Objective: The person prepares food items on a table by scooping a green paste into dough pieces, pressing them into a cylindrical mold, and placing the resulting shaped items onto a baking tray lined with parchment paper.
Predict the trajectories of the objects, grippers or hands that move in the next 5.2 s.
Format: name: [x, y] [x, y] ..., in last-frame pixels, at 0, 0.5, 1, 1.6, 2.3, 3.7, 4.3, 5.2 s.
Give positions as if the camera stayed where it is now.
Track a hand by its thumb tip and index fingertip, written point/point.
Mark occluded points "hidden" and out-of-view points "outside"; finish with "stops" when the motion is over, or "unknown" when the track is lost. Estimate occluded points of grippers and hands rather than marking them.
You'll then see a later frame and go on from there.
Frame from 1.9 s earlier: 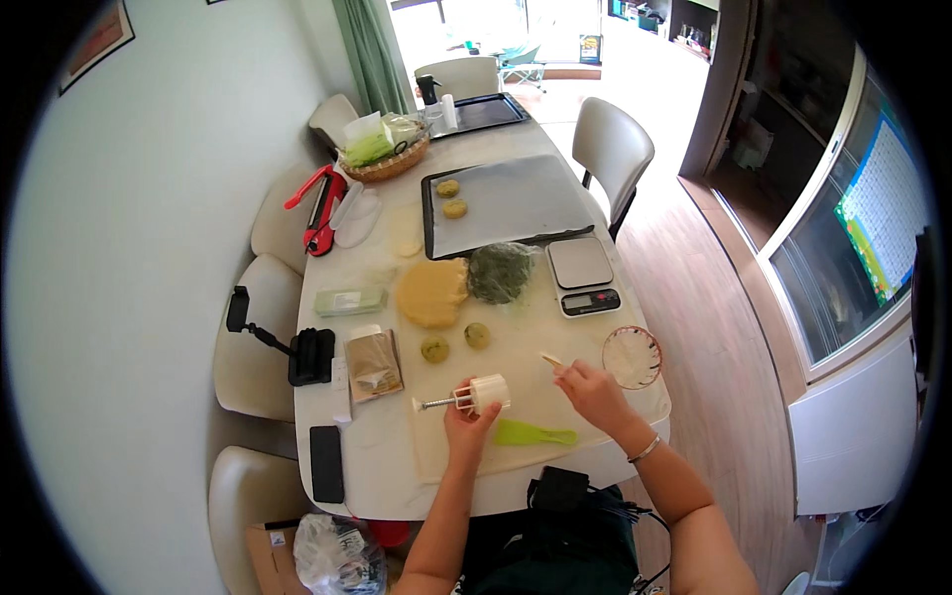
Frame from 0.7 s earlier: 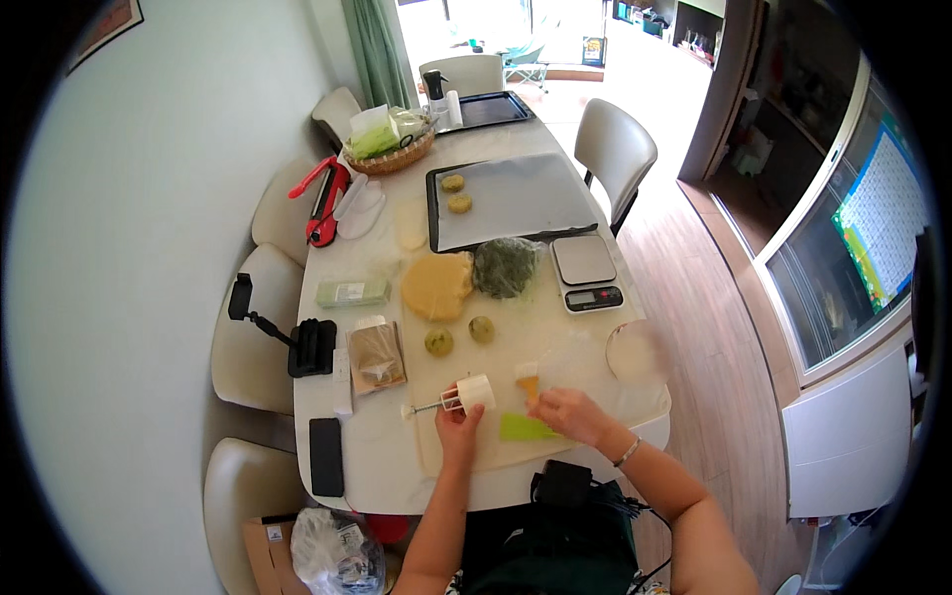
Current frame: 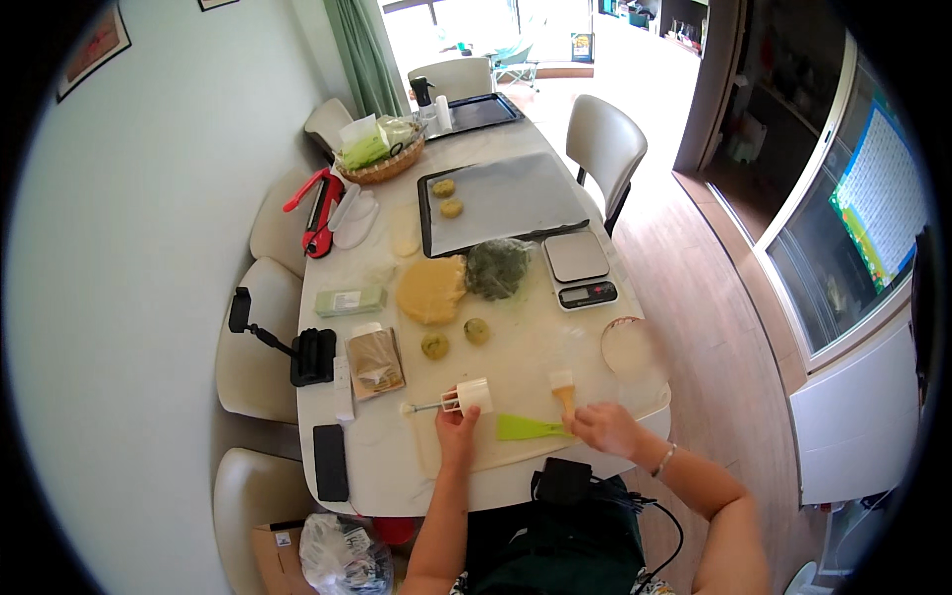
white mooncake plunger mold: [464, 399] [493, 382] [498, 386] [518, 363] [521, 360] [519, 365] [477, 387] [489, 403]
pastry brush with wooden handle: [567, 400] [553, 369] [541, 384] [545, 379] [550, 386] [554, 368] [617, 406] [611, 416]
left hand: [475, 404]/[462, 385] [457, 379]/[491, 368] [460, 383]/[501, 371] [486, 362]/[527, 352] [489, 356]/[530, 348] [486, 364]/[521, 351] [477, 386]/[485, 376] [491, 403]/[497, 400]
right hand: [575, 432]/[573, 422] [587, 366]/[571, 368] [548, 397]/[540, 391] [547, 396]/[542, 387] [549, 386]/[549, 381] [579, 354]/[570, 355] [645, 400]/[643, 403] [525, 424]/[509, 385]

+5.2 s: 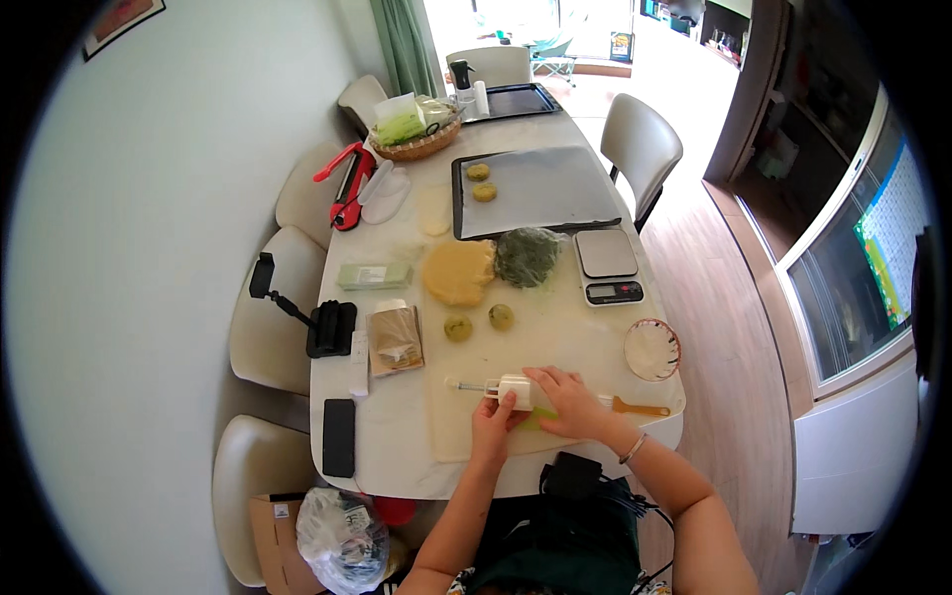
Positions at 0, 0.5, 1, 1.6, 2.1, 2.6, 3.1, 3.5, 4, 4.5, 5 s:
white mooncake plunger mold: [506, 391] [490, 381] [496, 370] [503, 373] [503, 373] [482, 368] [576, 329] [555, 325] [556, 331] [555, 335] [555, 339]
green-yellow filled dough ball: [501, 317] [501, 317] [499, 318] [507, 309] [475, 331] [448, 355] [518, 355] [503, 339] [507, 348] [510, 342] [529, 340]
left hand: [508, 391]/[514, 389] [496, 379]/[497, 380] [493, 383]/[476, 400] [482, 302]/[484, 295] [456, 319]/[475, 314] [430, 346]/[441, 335] [497, 343]/[515, 335] [473, 336]/[493, 319] [489, 337]/[493, 322] [491, 338]/[494, 319] [526, 338]/[517, 319]
right hand: [540, 416]/[529, 374] [539, 368]/[537, 360] [502, 334]/[495, 300] [508, 320]/[506, 297] [522, 319]/[516, 295] [491, 390]/[498, 367] [582, 306]/[577, 299] [571, 301]/[556, 299] [571, 311]/[561, 308] [570, 314]/[557, 313] [564, 319]/[559, 321]

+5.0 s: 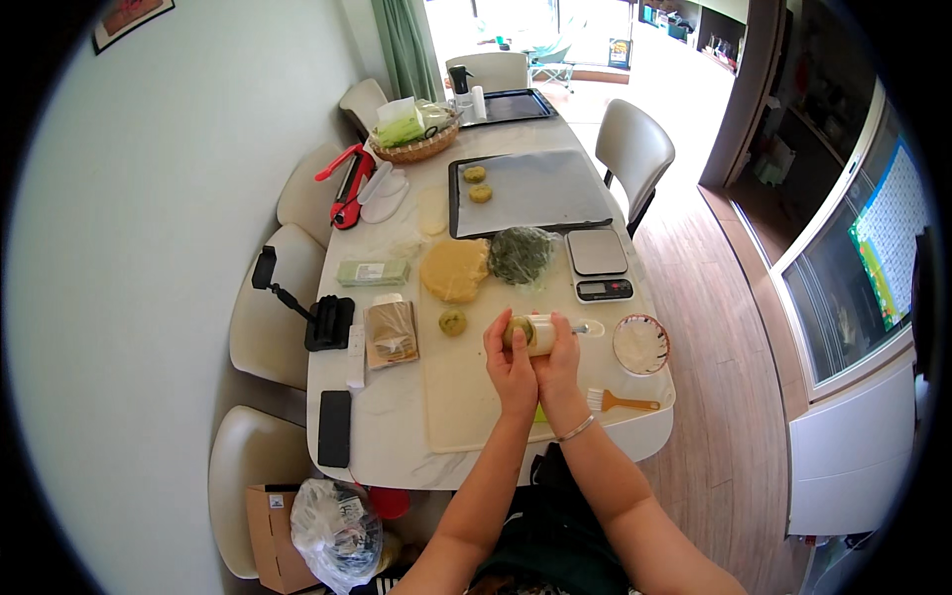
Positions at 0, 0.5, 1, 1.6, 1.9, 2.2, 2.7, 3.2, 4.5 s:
white mooncake plunger mold: [546, 333] [550, 320] [549, 330] [546, 335] [544, 335] [546, 333] [551, 331] [559, 357] [546, 352]
left hand: [517, 331]/[509, 313] [529, 316]/[519, 294] [529, 347]/[522, 310] [528, 355]/[522, 318] [528, 352]/[524, 318] [523, 341]/[522, 320] [527, 335]/[538, 329] [537, 368]/[544, 352] [568, 362]/[564, 349]
right hand: [554, 314]/[550, 316] [564, 300]/[552, 303] [563, 309]/[549, 312] [553, 313]/[536, 317] [548, 314]/[530, 320] [553, 310]/[536, 314] [546, 333]/[549, 312] [560, 353]/[560, 342] [508, 311]/[523, 323]

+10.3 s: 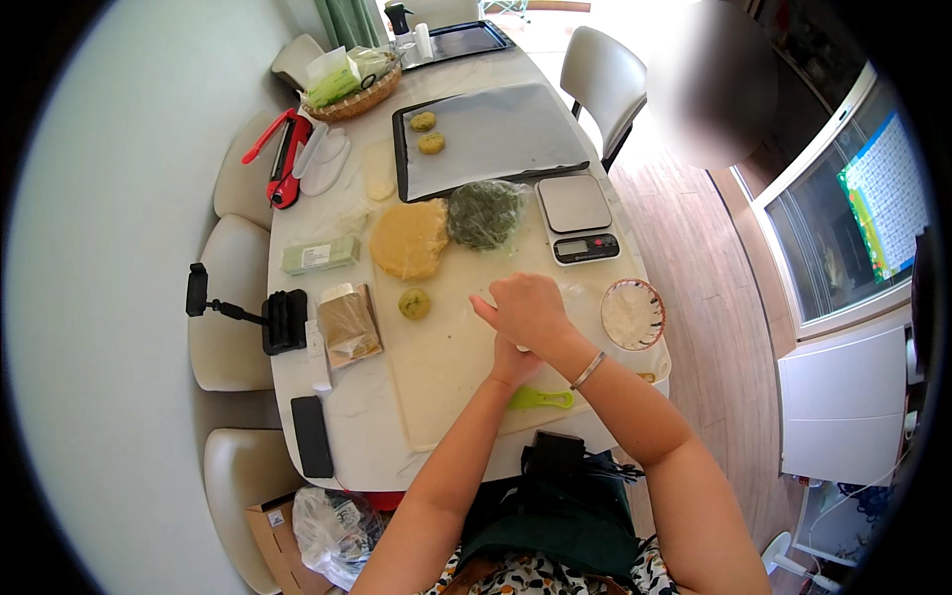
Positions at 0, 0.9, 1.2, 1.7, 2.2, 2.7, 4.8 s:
white mooncake plunger mold: [524, 347] [541, 325] [539, 320] [534, 326] [546, 309] [536, 316] [534, 325]
left hand: [552, 339]/[542, 310] [557, 333]/[539, 292] [557, 334]/[521, 280] [499, 337]/[491, 308] [472, 326]/[487, 308] [470, 330]/[510, 317] [499, 312]/[537, 302]
right hand: [478, 302]/[507, 307] [551, 325]/[563, 311] [522, 347]/[536, 319] [533, 326]/[540, 329] [561, 291]/[544, 302] [556, 301]/[540, 316] [562, 321]/[545, 319]

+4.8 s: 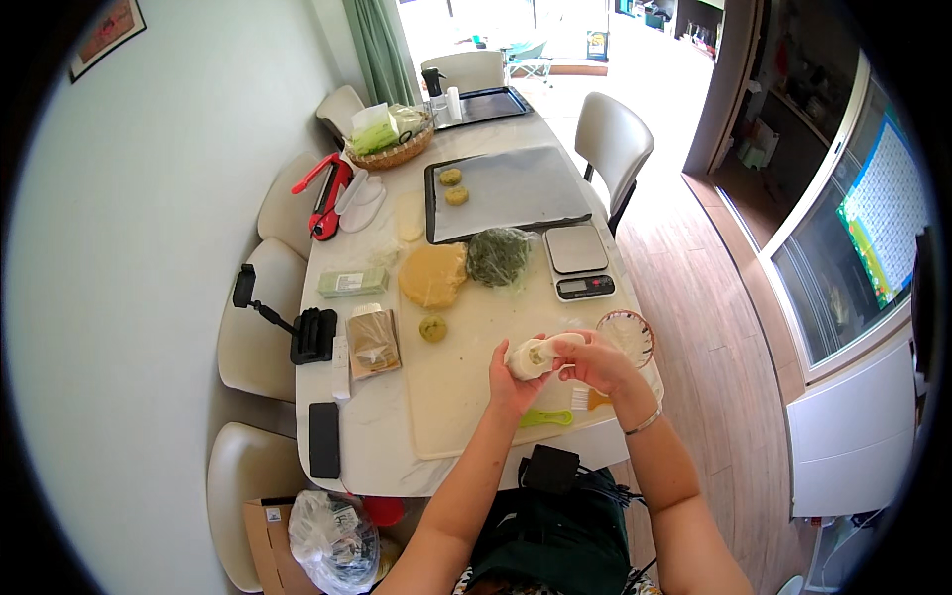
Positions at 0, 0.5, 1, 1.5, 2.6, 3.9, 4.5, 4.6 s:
white mooncake plunger mold: [537, 356] [540, 354] [553, 330] [444, 336] [429, 355] stops
pastry brush with wooden handle: [602, 399] [602, 399] [602, 399] [602, 399] [607, 402] [583, 346] [583, 353] [570, 367]
green-yellow filled dough ball: hidden hidden [513, 365] [506, 391] [529, 377] [513, 376] stops
left hand: [506, 341]/[540, 334] [497, 341]/[538, 330] [479, 346]/[521, 334] [478, 370]/[518, 361] [504, 356]/[543, 346] [488, 354]/[525, 344] [492, 355]/[532, 344] [494, 354]/[535, 344]
right hand: [557, 340]/[544, 341] [558, 332]/[550, 339] [586, 301]/[576, 312] [437, 310]/[445, 330] [632, 408]/[634, 403] [603, 337]/[597, 348] [610, 345]/[603, 353] [598, 352]/[592, 359]

